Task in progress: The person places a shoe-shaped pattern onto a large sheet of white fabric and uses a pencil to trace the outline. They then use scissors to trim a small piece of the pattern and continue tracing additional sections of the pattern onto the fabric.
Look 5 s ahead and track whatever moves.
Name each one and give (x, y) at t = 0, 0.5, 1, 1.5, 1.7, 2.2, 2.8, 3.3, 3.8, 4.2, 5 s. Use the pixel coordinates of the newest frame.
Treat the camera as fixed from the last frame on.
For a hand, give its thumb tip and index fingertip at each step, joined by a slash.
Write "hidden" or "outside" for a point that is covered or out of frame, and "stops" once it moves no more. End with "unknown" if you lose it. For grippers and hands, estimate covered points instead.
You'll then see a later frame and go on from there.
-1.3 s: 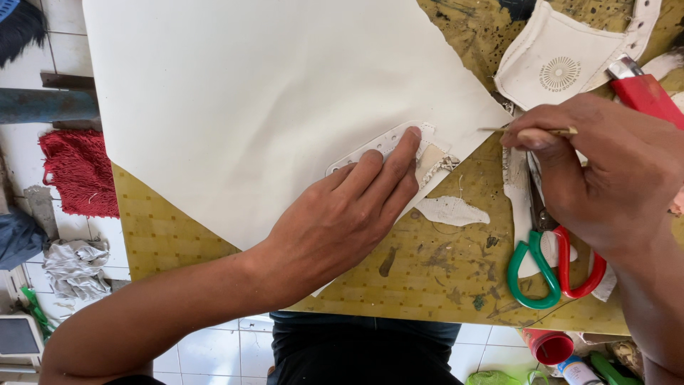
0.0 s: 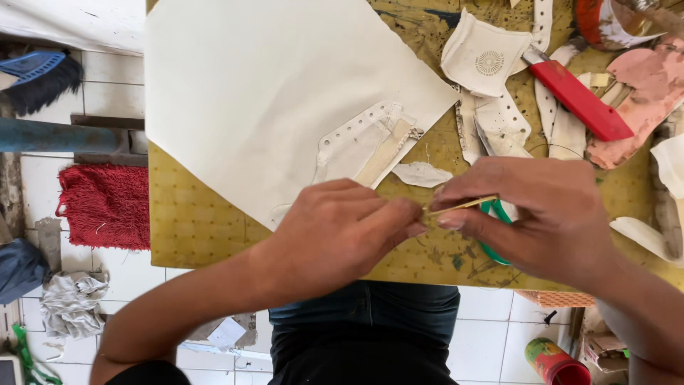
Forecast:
thin gold marking pen: (462, 205) (392, 302) hidden hidden hidden hidden hidden (395, 296) (377, 305) (400, 329) (429, 334)
left hand: (423, 229)/(402, 224) (364, 309)/(375, 302) (355, 321)/(371, 318) (379, 307)/(385, 306) (385, 305)/(384, 305) (380, 306)/(384, 303) (377, 301)/(379, 302) (389, 302)/(395, 302) (392, 295)/(402, 302) (381, 335)/(370, 351) (393, 347)/(391, 331)
right hand: (439, 223)/(438, 202) (404, 304)/(420, 307) (385, 323)/(402, 327) (397, 312)/(406, 316) (399, 309)/(409, 316) (399, 306)/(405, 314) (393, 298)/(385, 297) (405, 284)/(401, 288) (408, 278)/(402, 291) (427, 330)/(419, 318) (473, 351)/(458, 314)

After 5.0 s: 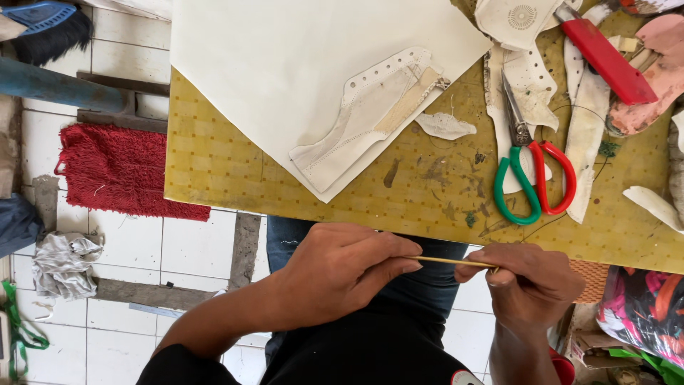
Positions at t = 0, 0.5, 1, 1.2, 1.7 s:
thin gold marking pen: (451, 261) (449, 259) (567, 127) (517, 50) (498, 43)
left hand: (416, 266)/(415, 253) (421, 260)/(418, 250) (439, 175)/(441, 144) (415, 108)/(413, 90) (393, 67)/(410, 60)
right hand: (495, 278)/(478, 252) (492, 275)/(475, 251) (566, 119)/(535, 156) (510, 38)/(496, 60) (480, 41)/(484, 45)

